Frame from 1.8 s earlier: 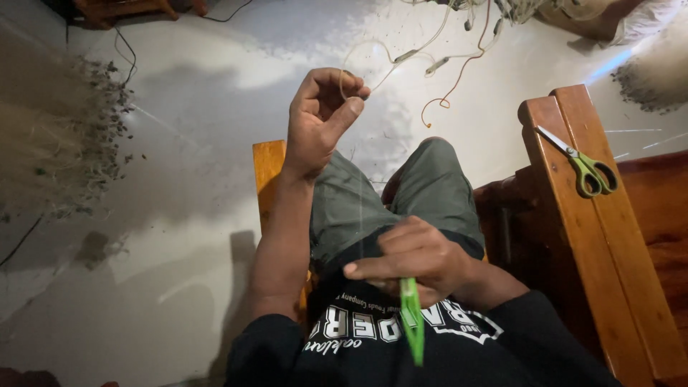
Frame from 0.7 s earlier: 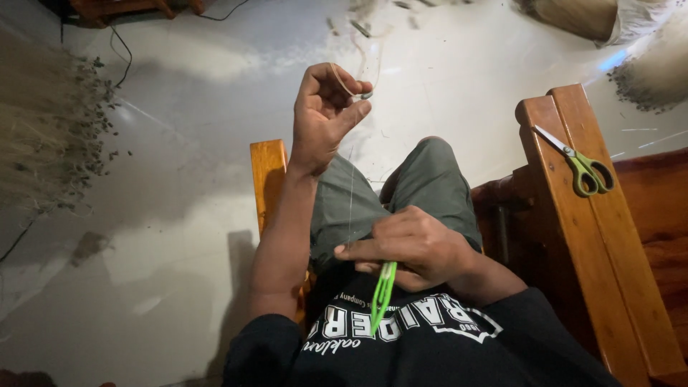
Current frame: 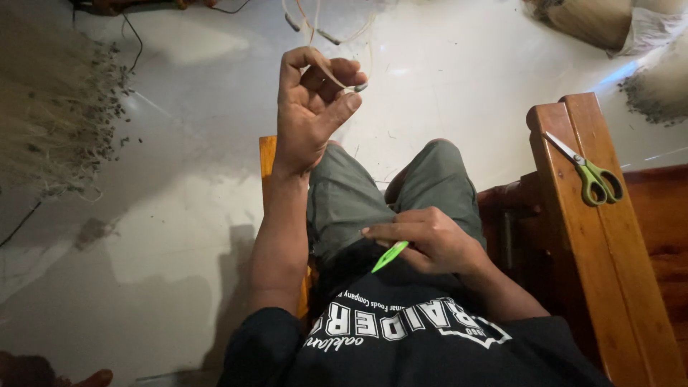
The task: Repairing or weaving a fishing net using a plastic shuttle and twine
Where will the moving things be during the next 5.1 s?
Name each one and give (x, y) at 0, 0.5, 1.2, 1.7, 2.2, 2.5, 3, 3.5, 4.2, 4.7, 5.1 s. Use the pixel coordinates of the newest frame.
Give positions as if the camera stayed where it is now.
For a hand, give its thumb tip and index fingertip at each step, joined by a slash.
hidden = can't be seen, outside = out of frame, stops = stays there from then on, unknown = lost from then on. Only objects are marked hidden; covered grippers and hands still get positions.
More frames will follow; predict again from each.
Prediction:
green plastic netting shuttle: (401, 246) (408, 264) (435, 63) (410, 54) (375, 80) (361, 169) (438, 110) (509, 236) (387, 250) (440, 116) (426, 84)
fishing net cord with metal sinkers: (357, 88) (343, 91) (349, 86) (356, 89) (364, 90) (343, 80) (335, 86) (344, 104) (340, 90) (340, 100) (346, 111)
left hand: (356, 99)/(325, 69) (367, 113)/(318, 72) (326, 75)/(323, 69) (332, 83)/(326, 75) (341, 88)/(327, 74) (339, 81)/(331, 74) (319, 77)/(310, 71) (353, 113)/(321, 91) (361, 97)/(326, 93) (316, 79)/(314, 90) (316, 81)/(316, 95)
right hand: (386, 241)/(364, 232) (403, 246)/(366, 250) (414, 55)/(416, 49) (399, 50)/(401, 43) (375, 108)/(370, 57) (371, 164)/(372, 175) (419, 134)/(412, 114) (471, 237)/(447, 228) (384, 251)/(352, 238) (446, 109)/(428, 82) (404, 80)/(409, 68)

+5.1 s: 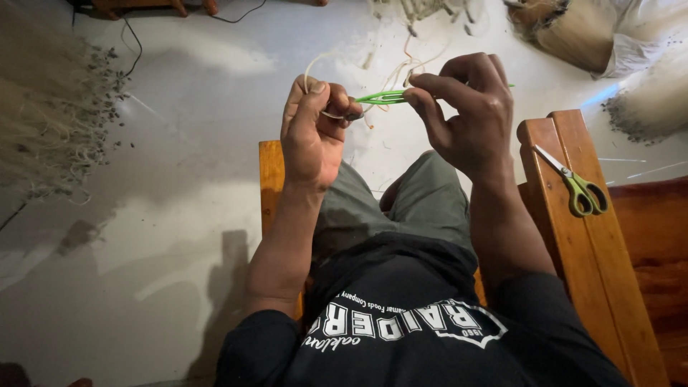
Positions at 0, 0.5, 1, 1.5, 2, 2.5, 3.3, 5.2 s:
green plastic netting shuttle: (428, 94) (357, 104) (651, 130) (440, 209) (387, 265) (422, 172) (399, 112) (469, 150)
fishing net cord with metal sinkers: (351, 116) (333, 93) (348, 101) (345, 102) (378, 120) (385, 123) (407, 115) (355, 107)
left hand: (324, 87)/(323, 100) (347, 91)/(342, 104) (326, 73)/(321, 90) (326, 77)/(320, 91) (379, 125)/(352, 122) (368, 145)/(350, 124) (355, 115)/(371, 127) (369, 107)/(339, 107)
right hand: (408, 89)/(412, 78) (356, 107)/(355, 88) (595, 134)/(615, 111) (428, 217)/(420, 210) (361, 265)/(350, 262) (435, 173)/(404, 174) (420, 142)/(445, 87) (465, 171)/(463, 135)

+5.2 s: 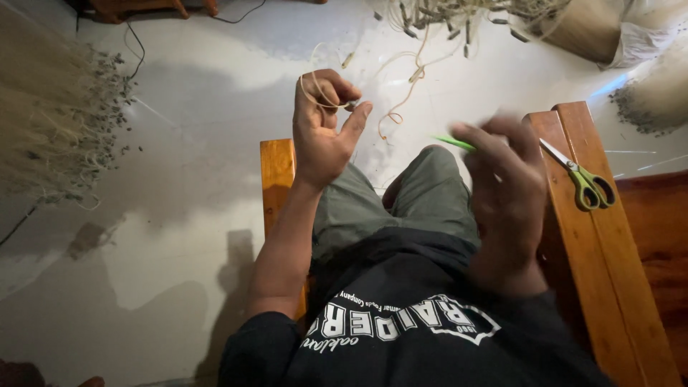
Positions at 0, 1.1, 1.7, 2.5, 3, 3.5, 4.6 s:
green plastic netting shuttle: (469, 147) (399, 119) (400, 159) (386, 190) (457, 184) (459, 147) (416, 259)
fishing net cord with metal sinkers: (351, 106) (357, 116) (366, 105) (382, 104) (389, 107) (368, 92) (387, 104)
left hand: (366, 106)/(335, 107) (370, 120)/(346, 108) (375, 113)/(358, 100) (389, 108)/(375, 95) (394, 111)/(384, 98) (373, 102)/(361, 93) (386, 111)/(378, 105)
right hand: (464, 168)/(462, 132) (388, 138)/(364, 148) (399, 161)/(374, 163) (378, 193)/(368, 190) (454, 211)/(455, 190) (444, 164)/(447, 137) (388, 266)/(373, 264)

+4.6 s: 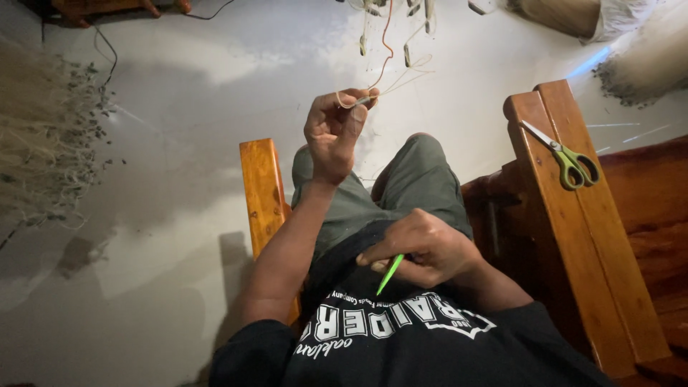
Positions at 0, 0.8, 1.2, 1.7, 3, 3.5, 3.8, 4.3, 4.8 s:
green plastic netting shuttle: (399, 259) (438, 277) (568, 83) (519, 79) (428, 188) (419, 214) (510, 120) (524, 108) (522, 94)
fishing net cord with metal sinkers: (362, 100) (397, 103) (411, 100) (434, 104) (403, 84) (410, 88) (451, 100) (472, 99) (467, 91)
left hand: (362, 107)/(353, 102) (395, 110)/(391, 107) (401, 105)/(401, 103) (425, 109)/(426, 106) (396, 89)/(393, 84) (404, 92)/(400, 89) (446, 100)/(437, 100) outside/(504, 1) (393, 55)/(408, 52)
right hand: (371, 269)/(355, 267) (405, 268)/(385, 264) (563, 123)/(521, 91) (484, 77)/(491, 71) (417, 194)/(418, 207) (412, 220)/(414, 225) (488, 119)/(466, 124) (489, 97)/(473, 99) (487, 81)/(481, 82)

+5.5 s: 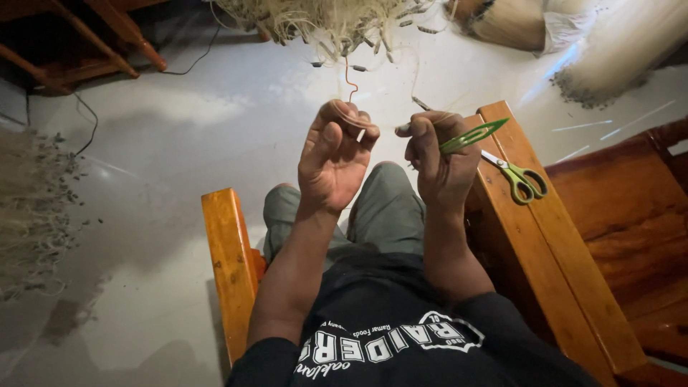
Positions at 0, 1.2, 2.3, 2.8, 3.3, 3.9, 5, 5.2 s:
green plastic netting shuttle: (451, 145) (431, 125) (344, 123) (350, 359) (347, 142) (323, 179) (328, 246) (330, 247)
fishing net cord with metal sinkers: (398, 129) (337, 135) (315, 125) (312, 128) (317, 149) (319, 140) (308, 151) (311, 155)
left hand: (336, 125)/(346, 112) (327, 147)/(312, 136) (341, 150)/(322, 141) (268, 146)/(276, 134) (304, 183)/(282, 154) (315, 143)/(303, 146) (288, 153)/(269, 154) (292, 157)/(273, 158)
right hand: (416, 119)/(412, 123) (425, 137)/(414, 99) (320, 138)/(318, 143) (345, 353)/(317, 357) (350, 144)/(346, 136) (319, 183)/(327, 191) (328, 249)/(311, 237) (328, 252)/(312, 239)

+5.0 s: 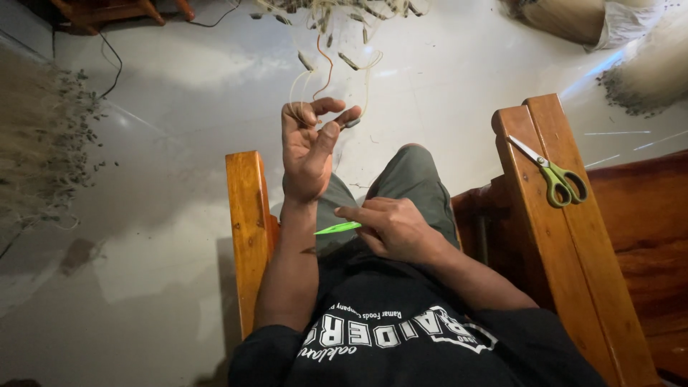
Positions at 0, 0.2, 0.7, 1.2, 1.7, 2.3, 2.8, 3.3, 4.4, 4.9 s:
green plastic netting shuttle: (356, 225) (356, 226) (362, 238) (387, 257) (449, 104) (386, 90) (625, 92) (461, 206) (478, 173) (458, 106)
fishing net cord with metal sinkers: (351, 124) (354, 128) (361, 136) (378, 124) (380, 123) (366, 106) (361, 93) (364, 106) (362, 121) (365, 114)
left hand: (331, 122)/(310, 122) (334, 128)/(313, 126) (344, 138)/(324, 135) (377, 146)/(346, 124) (348, 111)/(349, 113) (363, 97)/(356, 90) (351, 85)/(342, 92) (363, 93)/(340, 104) (320, 67)/(317, 108) (305, 99)/(339, 88)
right hand: (356, 228)/(339, 213) (354, 231)/(339, 216) (358, 242)/(339, 231) (381, 254)/(357, 242) (431, 101)/(430, 83) (382, 111)/(385, 60) (636, 117)/(616, 74) (442, 208)/(440, 211) (456, 169)/(448, 160) (475, 113)/(457, 86)

